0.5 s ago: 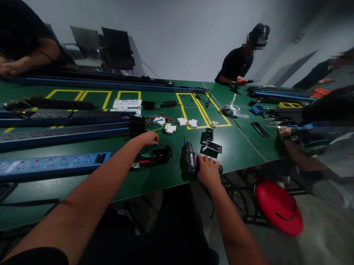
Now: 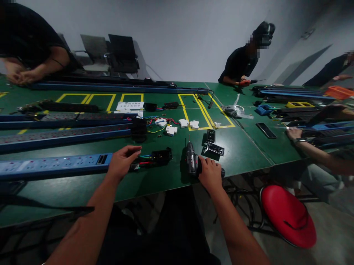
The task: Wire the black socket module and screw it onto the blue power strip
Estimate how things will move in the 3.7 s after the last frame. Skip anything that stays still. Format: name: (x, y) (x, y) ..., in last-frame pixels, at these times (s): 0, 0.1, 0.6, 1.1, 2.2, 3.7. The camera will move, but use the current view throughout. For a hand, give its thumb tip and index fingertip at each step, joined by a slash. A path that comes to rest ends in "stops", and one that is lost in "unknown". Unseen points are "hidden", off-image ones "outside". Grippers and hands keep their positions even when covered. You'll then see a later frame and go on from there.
black cordless drill: (192, 160) (194, 159) (200, 206) (195, 207) (192, 210) (185, 151)
small brass screw: hidden hidden (144, 162) (142, 170) (146, 176) (148, 153)
left hand: (142, 152)/(140, 147) (136, 157)/(135, 152) (137, 159)/(140, 162) (138, 162)/(141, 164) (141, 174)/(143, 170) (143, 157)/(147, 156)
right hand: (204, 169)/(200, 156) (206, 169)/(201, 157) (194, 215)/(193, 205) (189, 215)/(189, 211) (188, 225)/(188, 213) (188, 161)/(186, 154)

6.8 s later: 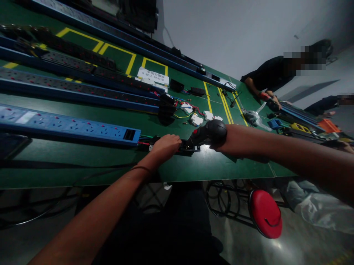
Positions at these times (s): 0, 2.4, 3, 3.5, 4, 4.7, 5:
black cordless drill: (206, 135) (208, 134) (211, 135) (224, 150) (263, 200) (252, 208) (250, 212)
black socket module: (187, 149) (188, 150) (189, 150) (190, 151) (194, 150) stops
left hand: (176, 144)/(177, 147) (176, 145)/(176, 147) (176, 146)/(177, 148) (179, 148)/(179, 148) (191, 126)/(192, 124) (181, 132)/(181, 130) (187, 132)/(186, 130)
right hand: (213, 147)/(214, 145) (215, 150)/(211, 146) (217, 153)/(217, 150) (230, 162)/(231, 157) (257, 209)/(253, 216) (247, 216)/(241, 222) (244, 222)/(237, 228)

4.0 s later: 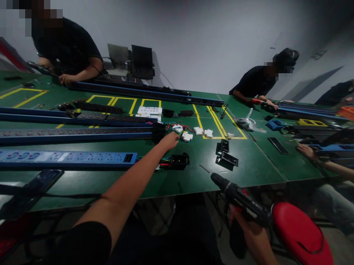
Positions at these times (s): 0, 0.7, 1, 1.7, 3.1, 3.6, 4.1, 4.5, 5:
black cordless drill: (239, 197) (234, 209) (231, 213) (225, 227) (215, 225) (214, 225) (214, 224) (215, 224) (217, 216)
small brass screw: hidden hidden hidden (167, 199) (162, 198) (163, 199) (165, 201) (167, 200) (167, 184)
left hand: (177, 142)/(178, 140) (169, 148)/(170, 147) (171, 147)/(170, 146) (165, 194)/(164, 189) (160, 191)/(160, 186) (160, 195)/(160, 191) (160, 195)/(161, 190) (163, 197)/(164, 189) (152, 172)/(156, 166)
right hand: (232, 206)/(234, 217) (227, 217)/(227, 226) (223, 222)/(223, 233) (216, 238)/(218, 247) (208, 238)/(208, 241) unknown

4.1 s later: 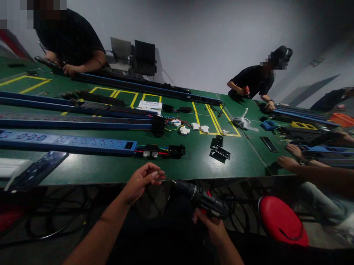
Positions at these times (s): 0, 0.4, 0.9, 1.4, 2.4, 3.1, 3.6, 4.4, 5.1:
black cordless drill: (202, 199) (204, 199) (206, 194) (209, 179) (209, 174) (207, 161) (188, 135) (188, 135) (184, 134)
small brass screw: (162, 177) (163, 177) (164, 166) (174, 154) (177, 152) (179, 137) hidden hidden hidden
left hand: (158, 172)/(159, 169) (160, 173)/(161, 168) (152, 153)/(155, 150) (167, 155)/(167, 153) (170, 153)/(170, 151) (169, 153)/(168, 153) (165, 152)/(168, 150) (167, 149)/(164, 148) (163, 153)/(163, 151)
right hand: (198, 210)/(197, 220) (199, 210)/(197, 217) (201, 203)/(196, 203) (203, 185)/(198, 184) (204, 179)/(199, 179) (202, 165)/(197, 164) (184, 137)/(181, 135) (186, 136)/(184, 135) (180, 135)/(179, 135)

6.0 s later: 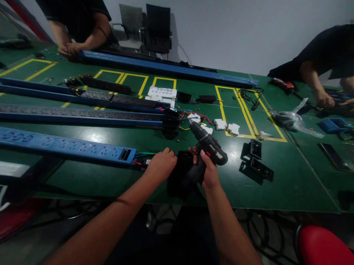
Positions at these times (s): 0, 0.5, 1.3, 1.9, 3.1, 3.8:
black cordless drill: (206, 147) (220, 145) (211, 149) (211, 151) (238, 155) hidden
small brass screw: hidden (199, 104) hidden hidden (182, 157) hidden
left hand: (172, 160)/(172, 162) (173, 159)/(171, 161) (170, 161)/(171, 162) (172, 161)/(180, 158) (173, 162)/(178, 159) (171, 161)/(175, 161)
right hand: (201, 151)/(198, 148) (215, 151)/(208, 148) (206, 155)/(202, 153) (206, 156)/(203, 155) (233, 169)/(232, 167) unknown

